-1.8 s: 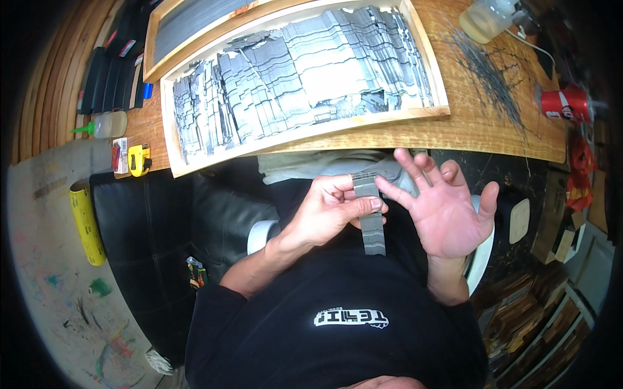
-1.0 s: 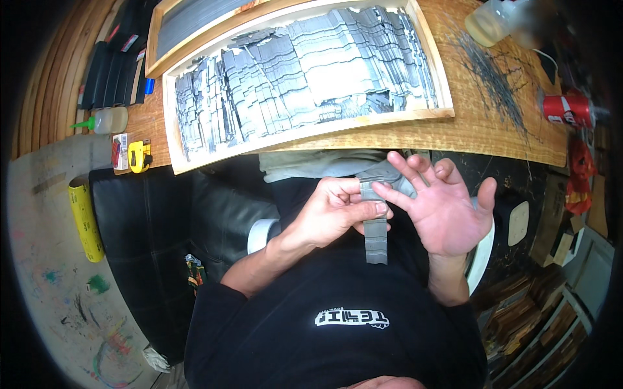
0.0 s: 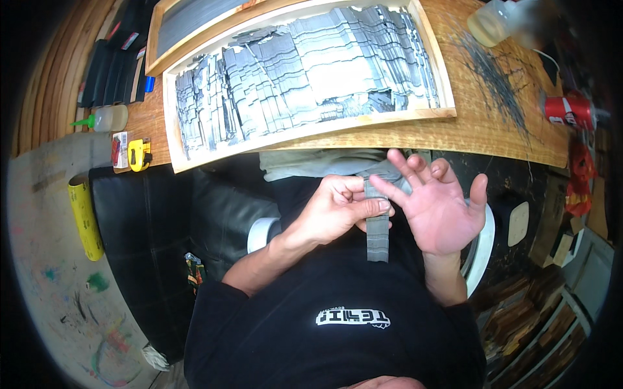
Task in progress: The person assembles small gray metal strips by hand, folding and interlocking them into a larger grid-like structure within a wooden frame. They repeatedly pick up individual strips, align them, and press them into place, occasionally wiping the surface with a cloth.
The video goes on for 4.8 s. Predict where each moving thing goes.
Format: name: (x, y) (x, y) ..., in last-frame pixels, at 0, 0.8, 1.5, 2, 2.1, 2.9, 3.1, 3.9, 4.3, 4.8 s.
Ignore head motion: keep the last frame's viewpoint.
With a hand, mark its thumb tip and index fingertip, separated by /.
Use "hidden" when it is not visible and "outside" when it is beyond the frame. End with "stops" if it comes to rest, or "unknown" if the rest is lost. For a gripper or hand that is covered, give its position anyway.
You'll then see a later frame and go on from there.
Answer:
gray metal strip stack: (377, 219) (385, 134) (381, 201) (372, 181) (369, 183) (373, 204) (374, 200) (353, 187) (337, 154) (332, 155)
off-white cloth: (321, 163) (321, 163) (321, 163) (321, 163) (321, 163) (353, 164) (347, 165) (348, 157) (367, 181) (363, 185)
left hand: (384, 206)/(390, 200) (398, 147)/(407, 130) (385, 186)/(390, 183) (380, 175)/(389, 171) (375, 174)/(384, 170) (388, 201)/(392, 203) (386, 198)/(388, 200) (364, 187)/(369, 187) (345, 149)/(356, 146) (345, 158)/(355, 150)
right hand: (488, 179)/(443, 179) (394, 146)/(390, 126) (390, 246)/(399, 223) (371, 222)/(367, 215) (378, 221)/(375, 214) (378, 183)/(380, 156) (382, 165)/(384, 155) (406, 141)/(408, 133) (383, 167)/(378, 151) (363, 181)/(364, 172)

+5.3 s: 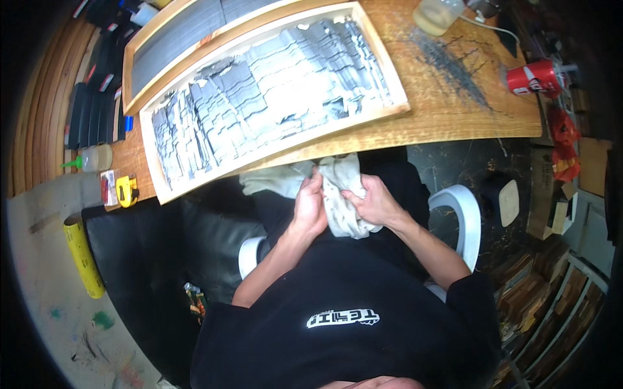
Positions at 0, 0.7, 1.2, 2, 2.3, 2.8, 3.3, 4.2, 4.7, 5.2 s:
gray metal strip stack: (310, 171) (304, 172) (297, 171) (339, 194) (344, 201) (353, 205) (352, 194) (337, 208) (322, 203) (316, 214)
off-white cloth: (339, 193) (332, 192) (330, 193) (386, 191) stops
left hand: (319, 171)/(330, 164) (310, 167)/(328, 157) (305, 168)/(321, 159) (337, 175)/(355, 174) (346, 183)/(364, 180) (349, 181)/(374, 182) (359, 184)/(362, 177) (343, 192)/(352, 191) (334, 208)/(338, 196) (327, 215)/(329, 204)
right hand: (340, 190)/(340, 183) (329, 185)/(332, 179) (336, 189)/(340, 184) (360, 247)/(354, 233) (359, 249)/(359, 235) (353, 257)/(351, 247) (353, 250)/(355, 239) (338, 185)/(330, 181) (325, 200)/(320, 189) (323, 213)/(315, 204)

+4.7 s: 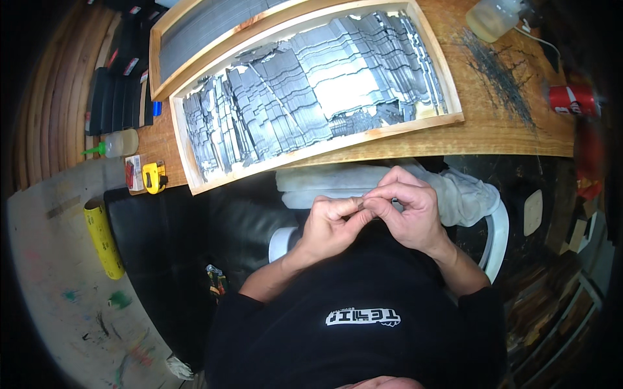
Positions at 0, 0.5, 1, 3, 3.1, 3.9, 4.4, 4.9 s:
left hand: (374, 210)/(379, 198) (366, 216)/(369, 205) (361, 215)/(365, 204) (365, 210)/(369, 195) (365, 209)/(370, 195) (366, 208)/(372, 193) (366, 205)/(370, 191) (370, 202)/(376, 188)
right hand: (367, 202)/(364, 191) (364, 216)/(358, 206) (366, 214)/(370, 205) (361, 211)/(358, 199) (361, 209)/(358, 195) (368, 205)/(373, 196) (368, 198)/(371, 192) (464, 152)/(467, 147)

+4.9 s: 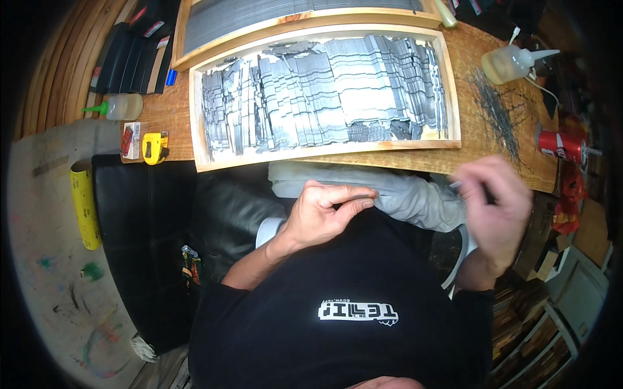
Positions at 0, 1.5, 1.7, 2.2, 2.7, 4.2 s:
gray metal strip stack: (360, 197) (350, 206) (350, 206) (354, 205) (358, 204) (401, 168)
left hand: (368, 203)/(375, 192) (359, 210)/(365, 202) (361, 210)/(367, 202) (361, 210)/(370, 200) (365, 209)/(373, 198) (404, 171)/(412, 165)
right hand: (460, 174)/(463, 171) (355, 210)/(354, 197) (355, 211)/(355, 199) (356, 208)/(359, 200) (360, 208)/(363, 199) (404, 172)/(406, 160)

